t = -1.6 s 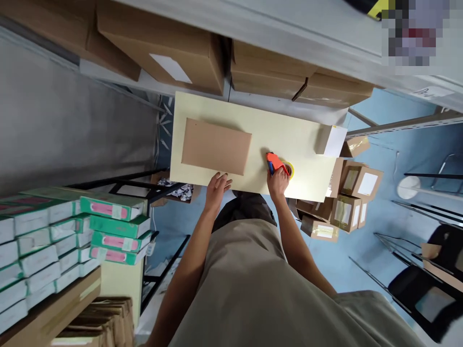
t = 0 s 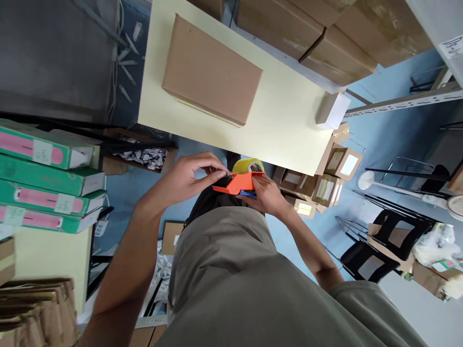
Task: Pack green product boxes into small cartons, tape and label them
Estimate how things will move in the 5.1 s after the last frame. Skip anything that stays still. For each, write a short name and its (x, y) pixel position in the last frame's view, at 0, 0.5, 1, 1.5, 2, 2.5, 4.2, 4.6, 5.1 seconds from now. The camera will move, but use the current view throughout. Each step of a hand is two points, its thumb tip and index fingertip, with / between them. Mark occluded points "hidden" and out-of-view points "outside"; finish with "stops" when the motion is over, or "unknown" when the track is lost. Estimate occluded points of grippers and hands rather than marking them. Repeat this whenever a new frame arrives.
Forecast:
small brown cardboard carton: (212, 70) (212, 70) (212, 70) (212, 70) (212, 70) hidden (220, 83) stops
orange and blue tape dispenser: (241, 180) (243, 178) (245, 176) (267, 151) (263, 140) (263, 142) (221, 132) (246, 152) (272, 115)
left hand: (229, 173)/(226, 175) (233, 170)/(227, 168) (233, 162)/(229, 165) (217, 130)/(213, 133) (215, 115)/(211, 116) unknown
right hand: (235, 197)/(242, 186) (240, 194)/(245, 183) (244, 191)/(253, 186) (262, 163)/(270, 160) (255, 148)/(265, 145) (255, 151)/(264, 144) (230, 140)/(224, 137) (249, 161)/(247, 152) (271, 124)/(271, 120)

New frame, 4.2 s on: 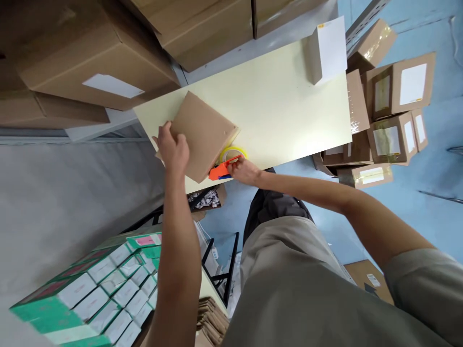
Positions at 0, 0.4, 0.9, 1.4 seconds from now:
small brown cardboard carton: (198, 135) (200, 133) (199, 135) (180, 136)
orange and blue tape dispenser: (227, 165) (257, 166) (257, 118) (226, 161)
left hand: (186, 137)/(174, 117) (190, 132)/(175, 115) (188, 135)/(174, 116) (219, 139)/(193, 118)
right hand: (237, 167)/(233, 166) (265, 173)/(259, 164) (261, 128)/(261, 121) (229, 173)/(222, 173)

